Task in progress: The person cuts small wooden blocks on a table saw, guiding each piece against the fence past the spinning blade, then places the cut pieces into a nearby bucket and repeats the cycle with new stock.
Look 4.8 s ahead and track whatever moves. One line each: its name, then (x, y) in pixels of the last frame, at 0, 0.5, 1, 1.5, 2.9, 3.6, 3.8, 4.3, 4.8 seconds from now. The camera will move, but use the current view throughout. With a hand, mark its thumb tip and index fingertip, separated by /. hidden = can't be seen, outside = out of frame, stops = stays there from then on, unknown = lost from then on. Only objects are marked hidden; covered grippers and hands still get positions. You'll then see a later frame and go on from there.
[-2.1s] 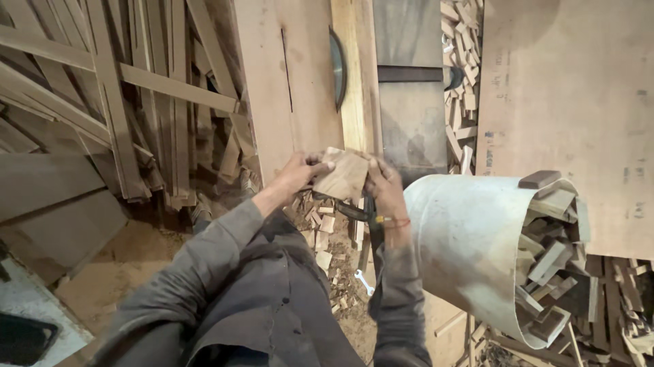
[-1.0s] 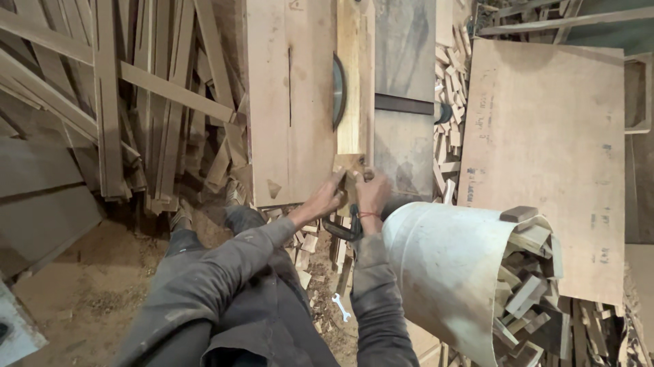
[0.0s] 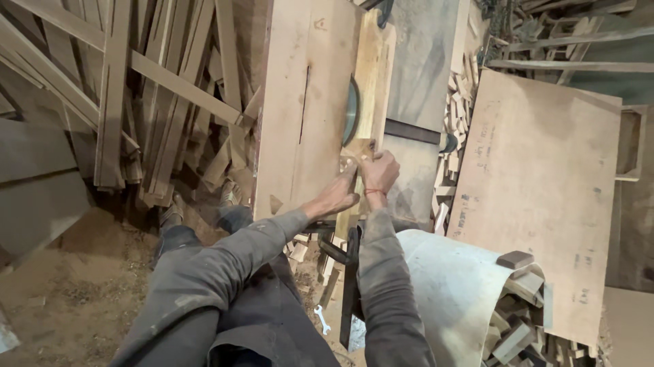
brown wooden block: (358, 153) (358, 147) (359, 143) (362, 139) (327, 277) (273, 271) (307, 279) hidden hidden
left hand: (355, 195)/(353, 160) (360, 200)/(360, 164) (364, 194)/(360, 159) (365, 189)/(362, 154) (303, 211)/(306, 208) (275, 249)/(274, 232) (263, 250)/(267, 232) (271, 244)/(275, 232) (316, 235)/(324, 232)
right hand: (364, 155)/(375, 157) (367, 149)/(377, 149) (369, 145)/(377, 147) (370, 139)/(378, 138) (316, 266)/(316, 260) (268, 284)/(275, 280) (284, 305)/(289, 301) (491, 318)/(507, 324) (392, 300)/(392, 291)

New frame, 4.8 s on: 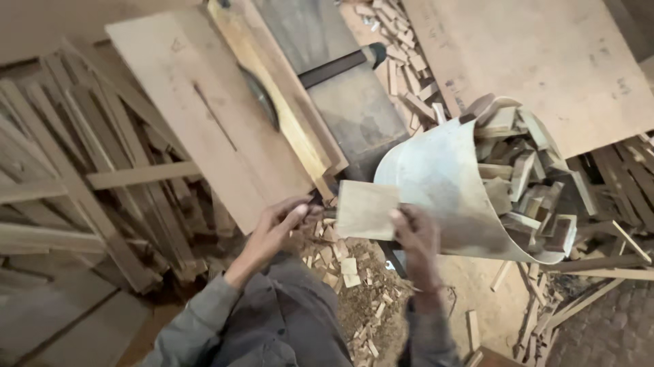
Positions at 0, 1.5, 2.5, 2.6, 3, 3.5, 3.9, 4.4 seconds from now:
pale square wooden block: (367, 211) (313, 160) (316, 151) (316, 150) (306, 135) (302, 126) (300, 123) (297, 116)
left hand: (301, 212)/(309, 204) (296, 181)/(294, 164) (332, 179)/(314, 156) (332, 179)/(314, 157) (323, 164)/(306, 141) (323, 154)/(306, 130) (328, 161)/(311, 134) (325, 153)/(308, 127)
right hand: (400, 217)/(398, 210) (322, 163)/(325, 153) (324, 150)/(331, 148) (323, 150)/(330, 148) (314, 135)/(323, 133) (310, 124)/(318, 121) (308, 120)/(316, 117) (305, 112)/(312, 111)

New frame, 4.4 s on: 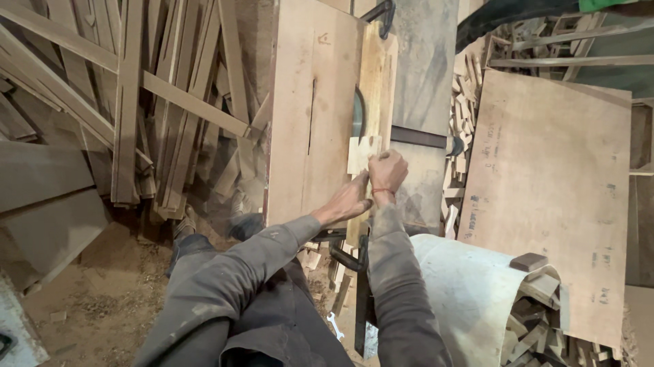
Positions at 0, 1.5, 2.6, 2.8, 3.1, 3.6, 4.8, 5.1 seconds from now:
pale square wooden block: (365, 154) (374, 116) (332, 105) (320, 171) (337, 228) (356, 189) (361, 167) (362, 161)
left hand: (369, 201)/(368, 169) (351, 207)/(350, 184) (328, 99)/(318, 95) (318, 161)/(308, 156) (321, 224)/(319, 223) (350, 212)/(352, 185) (360, 202)/(355, 171) (364, 196)/(360, 164)
right hand: (372, 155)/(379, 157) (377, 117)/(383, 119) (342, 255)/(346, 243) (345, 263)/(349, 250) (342, 240)/(342, 234) (363, 198)/(368, 194) (368, 172)/(374, 175) (370, 166)/(376, 169)

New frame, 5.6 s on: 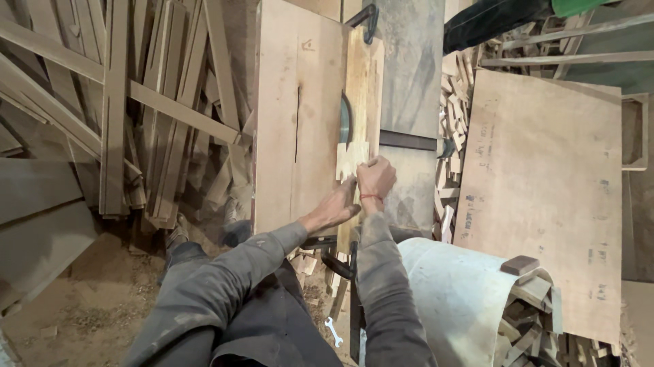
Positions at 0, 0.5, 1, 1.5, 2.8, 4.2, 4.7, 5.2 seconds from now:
pale square wooden block: (354, 159) (355, 149) (358, 143) (364, 118) (324, 248) (353, 174) (356, 162) (358, 158)
left hand: (356, 207)/(353, 174) (360, 197)/(356, 163) (370, 194)/(367, 155) (367, 200)/(367, 174) (315, 241)/(318, 234) (361, 217)/(352, 182) (362, 204)/(359, 173) (368, 204)/(362, 168)
right hand: (365, 163)/(369, 165) (366, 152)/(370, 153) (366, 146)/(371, 147) (365, 122)/(373, 123) (338, 262)/(347, 248) (359, 178)/(369, 176) (363, 166)/(373, 165) (365, 162)/(375, 160)

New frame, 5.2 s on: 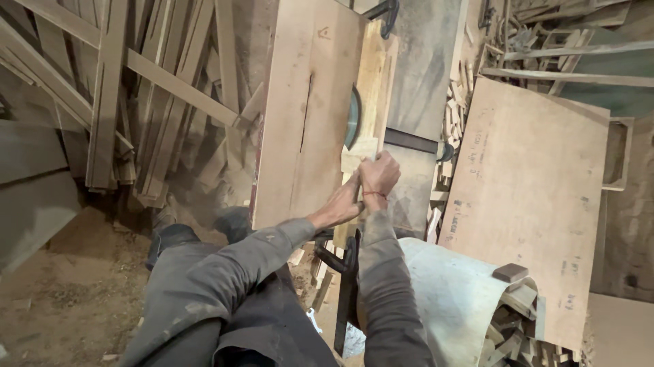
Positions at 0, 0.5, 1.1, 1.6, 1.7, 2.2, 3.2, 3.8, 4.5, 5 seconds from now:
pale square wooden block: (360, 154) (360, 150) (363, 142) (370, 171) (355, 206) (353, 258) (350, 188) (353, 178) (358, 161) (361, 156)
left hand: (367, 201)/(364, 164) (370, 195)/(363, 160) (372, 186)/(365, 151) (349, 198)/(347, 171) (342, 208)/(342, 183) (323, 196)/(324, 188) (343, 218)/(348, 197) (353, 220)/(352, 189) (357, 204)/(358, 171) (360, 200)/(359, 166)
right hand: (366, 158)/(376, 157) (367, 153)/(377, 153) (368, 145)/(377, 146) (380, 179)/(384, 176) (370, 210)/(373, 203) (343, 255)/(350, 243) (360, 196)/(364, 194) (359, 184)/(368, 187) (365, 166)/(374, 170) (368, 161)/(377, 165)

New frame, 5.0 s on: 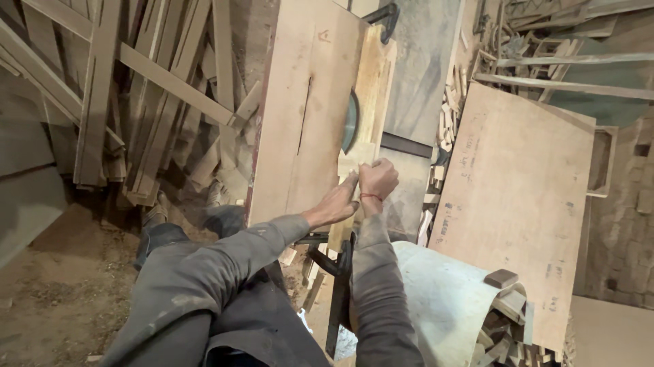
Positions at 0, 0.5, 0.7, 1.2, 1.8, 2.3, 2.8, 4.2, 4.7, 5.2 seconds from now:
pale square wooden block: (357, 159) (358, 159) (358, 157) (360, 156) (365, 137) (316, 243) (257, 313) hidden hidden hidden
dark-striped wooden block: hidden hidden hidden hidden hidden hidden hidden hidden (363, 293) (341, 239)
left hand: (355, 202)/(355, 168) (356, 201)/(356, 165) (358, 200)/(357, 165) (360, 202)/(358, 165) (370, 183)/(368, 157) (302, 237)/(302, 223) (262, 265)/(261, 257) (292, 277)/(299, 266) (353, 276)/(359, 277) (312, 240)/(310, 236)
right hand: (364, 164)/(372, 168) (367, 161)/(374, 164) (367, 160)/(375, 163) (367, 158)/(375, 160) (366, 140)/(375, 143) (331, 253)/(335, 245) (254, 316)/(259, 309) (465, 355)/(474, 348) (363, 335)/(369, 335) (352, 247)/(356, 239)

